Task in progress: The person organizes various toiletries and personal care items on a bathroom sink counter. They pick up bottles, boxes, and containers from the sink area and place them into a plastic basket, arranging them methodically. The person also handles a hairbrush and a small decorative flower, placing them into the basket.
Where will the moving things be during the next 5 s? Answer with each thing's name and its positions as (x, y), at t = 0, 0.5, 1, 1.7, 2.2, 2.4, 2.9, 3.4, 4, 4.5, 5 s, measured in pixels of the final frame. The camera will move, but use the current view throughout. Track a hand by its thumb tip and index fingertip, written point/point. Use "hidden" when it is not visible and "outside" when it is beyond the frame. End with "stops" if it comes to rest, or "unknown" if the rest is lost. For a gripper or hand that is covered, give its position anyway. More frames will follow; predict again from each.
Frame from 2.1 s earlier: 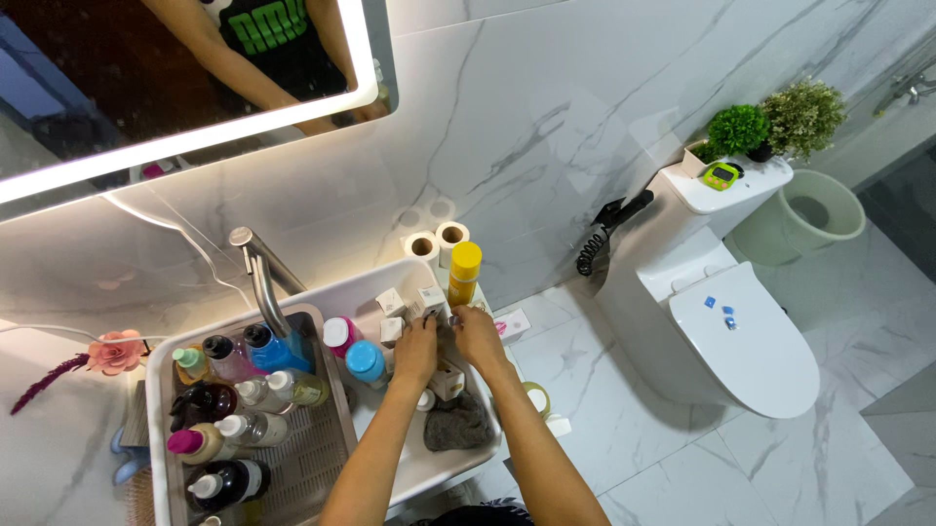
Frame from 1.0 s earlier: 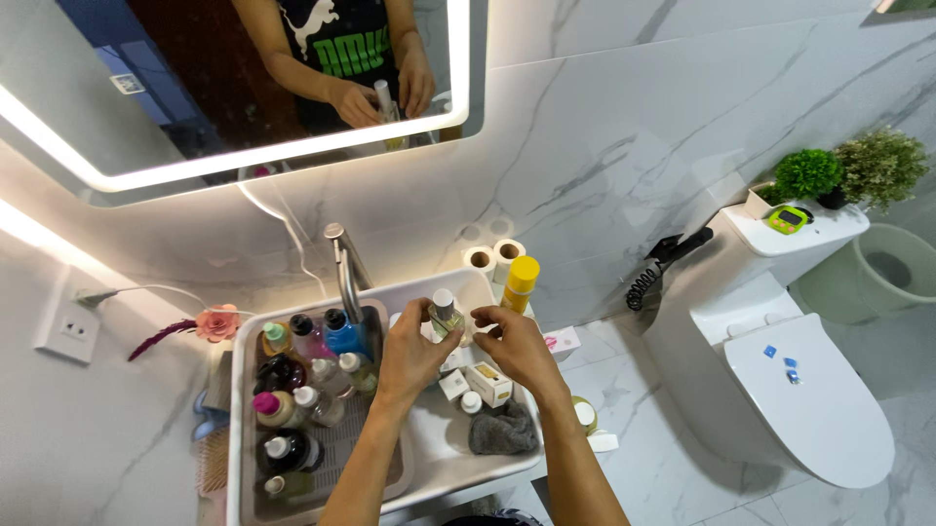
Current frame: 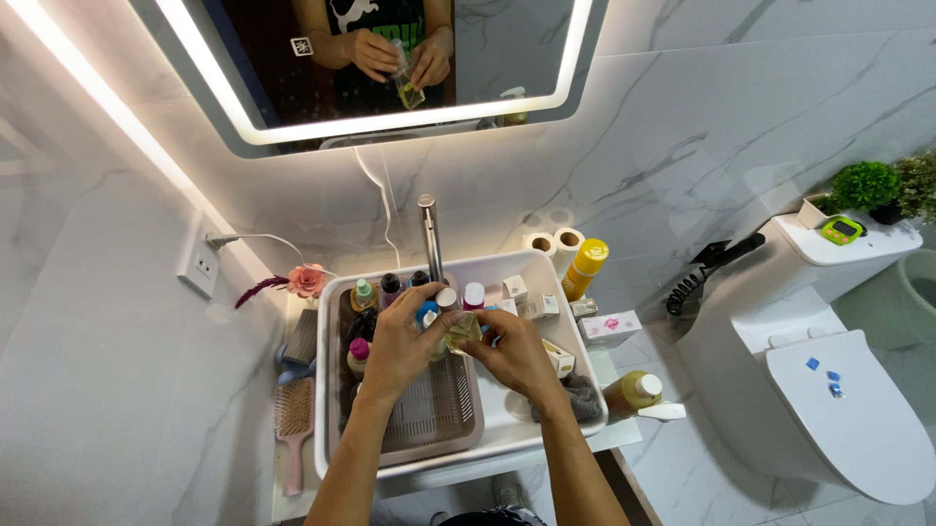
clear glass bottle of yellow liquid: (458, 321) (423, 364) (406, 405) (390, 425) stops
left hand: (462, 315)/(445, 285) (414, 359)/(411, 329) (406, 399)/(404, 383) (378, 413)/(367, 403) (379, 415)/(359, 416) (381, 418)/(359, 426) (383, 420)/(354, 422) (372, 377)/(358, 376) (442, 317)/(432, 324) (470, 297)/(466, 295) (431, 289)/(415, 269)
right hand: (459, 347)/(463, 319) (430, 386)/(437, 355) (411, 422)/(412, 395) (397, 434)/(396, 409) (409, 432)/(405, 406) (409, 430)/(406, 413) (409, 431)/(406, 411) (427, 380)/(429, 364) (516, 324)/(517, 310) (543, 297)/(543, 288) (487, 284)/(485, 273)

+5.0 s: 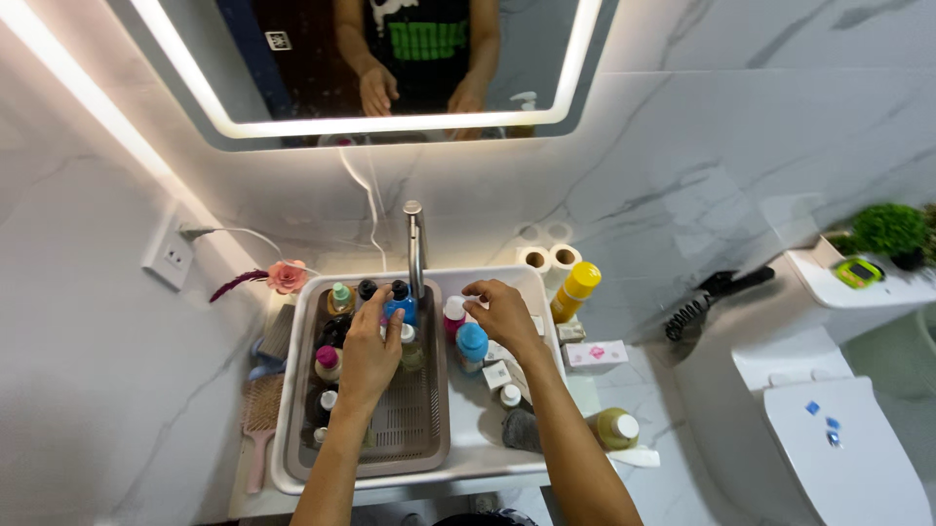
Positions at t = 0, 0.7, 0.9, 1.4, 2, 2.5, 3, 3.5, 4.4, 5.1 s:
pink bottle with white cap: (455, 317) (452, 319) (456, 318) (463, 291) (421, 341) (379, 394) (356, 411) stops
left hand: (400, 310)/(387, 286) (376, 316)/(357, 291) (375, 315)/(358, 290) (378, 315)/(363, 289) (363, 336)/(357, 314) (327, 368)/(323, 346) (309, 387)/(308, 366) (315, 397)/(316, 382) (329, 409)/(329, 393) (335, 414)/(320, 397)
right hand: (465, 305)/(466, 293) (455, 322)/(455, 295) (458, 320)/(459, 294) (458, 287)/(469, 254) (412, 339)/(423, 299) (371, 395)/(382, 360) (352, 418)/(361, 385) stops

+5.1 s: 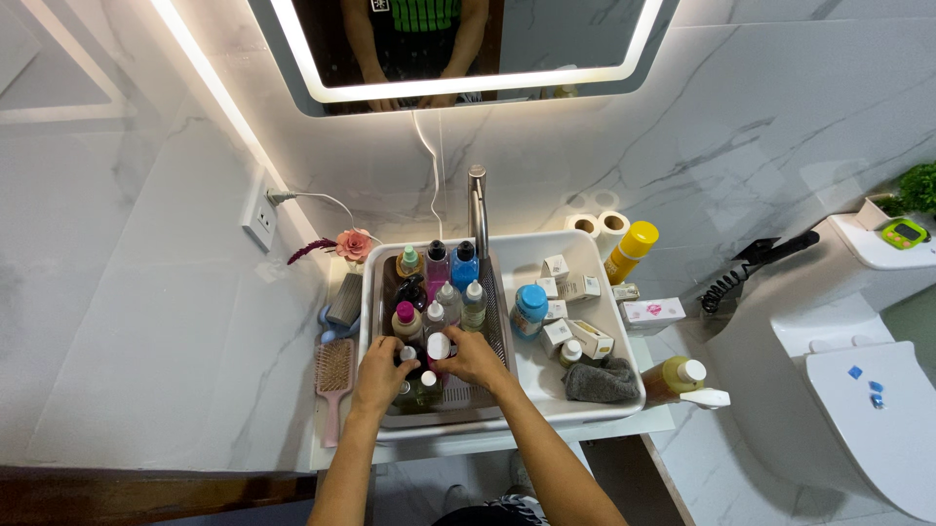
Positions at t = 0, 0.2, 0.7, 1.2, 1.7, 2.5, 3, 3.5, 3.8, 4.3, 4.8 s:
wide bottle with light blue cap: (529, 310) (529, 310) (529, 310) (529, 310) (529, 310) (529, 310) (527, 306) (547, 278) (528, 286) (484, 315) (463, 321)
left hand: (418, 361)/(402, 347) (417, 360)/(404, 345) (418, 362)/(406, 346) (419, 332)/(408, 315) (452, 299)/(448, 293) (495, 245)/(491, 245) (486, 285)/(481, 268) (482, 286)/(482, 275) (482, 280)/(484, 270) (469, 277)/(464, 263) (454, 292)/(449, 278)
right hand: (434, 369)/(441, 339) (434, 369)/(442, 338) (434, 370)/(441, 339) (450, 356)/(454, 318) (530, 290)/(530, 274) (589, 268)/(590, 259) (535, 310)/(526, 283) (554, 280)/(556, 248) (546, 289)/(544, 263) (499, 326)/(484, 295) (480, 328)/(458, 307)

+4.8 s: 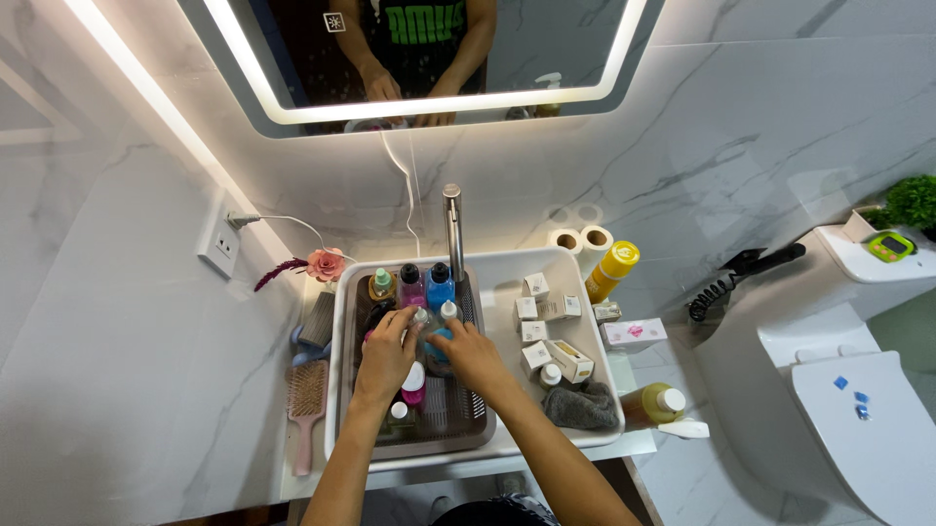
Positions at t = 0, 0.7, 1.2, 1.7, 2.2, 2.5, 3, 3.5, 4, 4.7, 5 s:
small white carton: (535, 357) (535, 357) (535, 357) (535, 357) (535, 357) (535, 357) (533, 351) (535, 349) (488, 359) (435, 406) (433, 411)
left hand: (419, 324)/(415, 309) (425, 342)/(421, 325) (419, 347)/(416, 342) (449, 338)/(448, 331) (485, 334)/(472, 337) (467, 335)/(467, 329) (465, 333)/(463, 325) (457, 335)/(455, 327) (443, 344)/(442, 336) (399, 379)/(397, 370) (394, 382)/(393, 373)
right hand: (450, 357)/(427, 336) (447, 355)/(429, 338) (471, 333)/(473, 311) (540, 333)/(543, 318) (564, 334)/(565, 324) (553, 339)/(553, 333) (523, 367)/(543, 344) (528, 357)/(544, 339) (487, 363)/(503, 333) (427, 418)/(441, 389) (426, 415)/(436, 395)

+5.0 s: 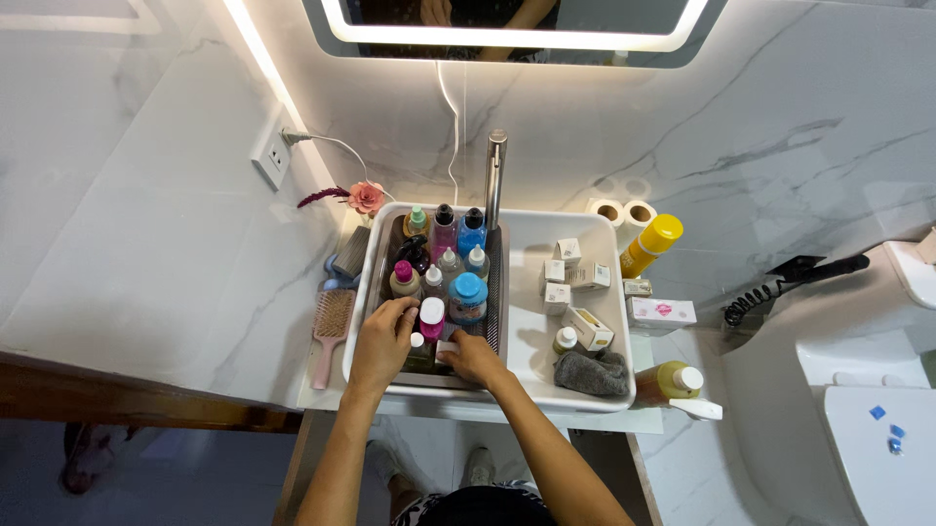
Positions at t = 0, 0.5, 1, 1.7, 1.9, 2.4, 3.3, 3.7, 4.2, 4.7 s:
small white carton: (556, 298) (556, 298) (556, 298) (556, 298) (556, 298) (556, 297) (543, 289) (497, 308) (457, 330) (455, 330)
left hand: (414, 310)/(414, 302) (433, 305)/(433, 298) (462, 292)/(462, 287) (484, 279)/(485, 275) (485, 279)/(488, 264) (495, 275)/(495, 251) (476, 279)/(474, 262) (452, 291)/(451, 274) (435, 303)/(433, 285) (430, 303)/(426, 289)
right hand: (439, 356)/(451, 340) (438, 362)/(452, 336) (484, 303)/(491, 287) (570, 283)/(572, 275) (572, 291)/(569, 282) (569, 305)/(565, 282) (549, 300)/(555, 275) (507, 319)/(508, 295) (465, 340)/(465, 318) (460, 341)/(461, 314)

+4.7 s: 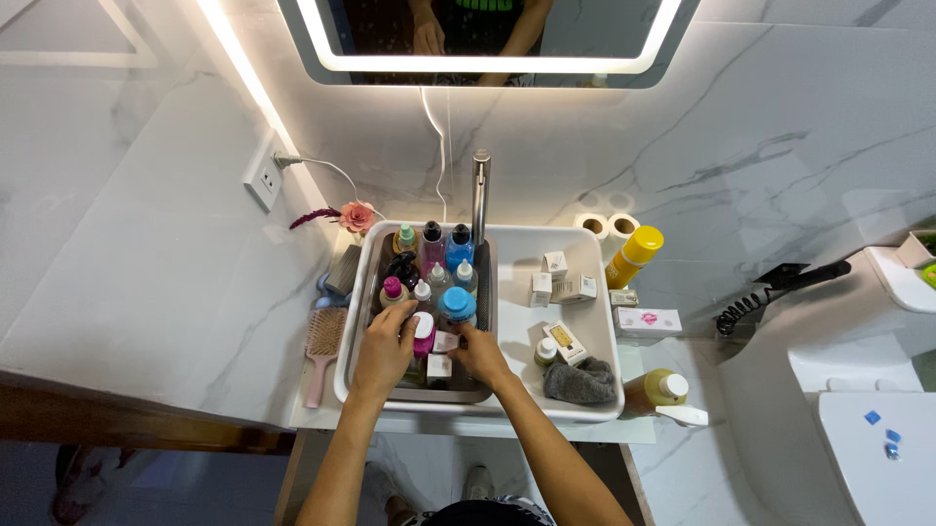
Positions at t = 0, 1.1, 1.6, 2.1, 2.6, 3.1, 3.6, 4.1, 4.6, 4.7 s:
small yellowish bottle with white cap: (544, 352) (544, 352) (544, 352) (542, 352) (530, 301) (403, 211) (360, 236) (364, 249) (369, 261) (369, 261)
left hand: (417, 317)/(414, 303) (432, 316)/(428, 300) (444, 307)/(441, 305) (454, 304)/(452, 303) (444, 300)/(443, 296) (350, 254)/(352, 246) (332, 242)/(335, 229) (340, 247)/(342, 236) (339, 235)/(343, 225) (344, 227)/(349, 218)
right hand: (451, 355)/(452, 328) (459, 338)/(456, 325) (523, 303)/(522, 294) (543, 347)/(543, 331) (534, 298)/(539, 283) (414, 212)/(423, 197) (367, 237)/(364, 227) (379, 253)/(378, 250) (383, 242)/(382, 233) (394, 231)/(392, 222)

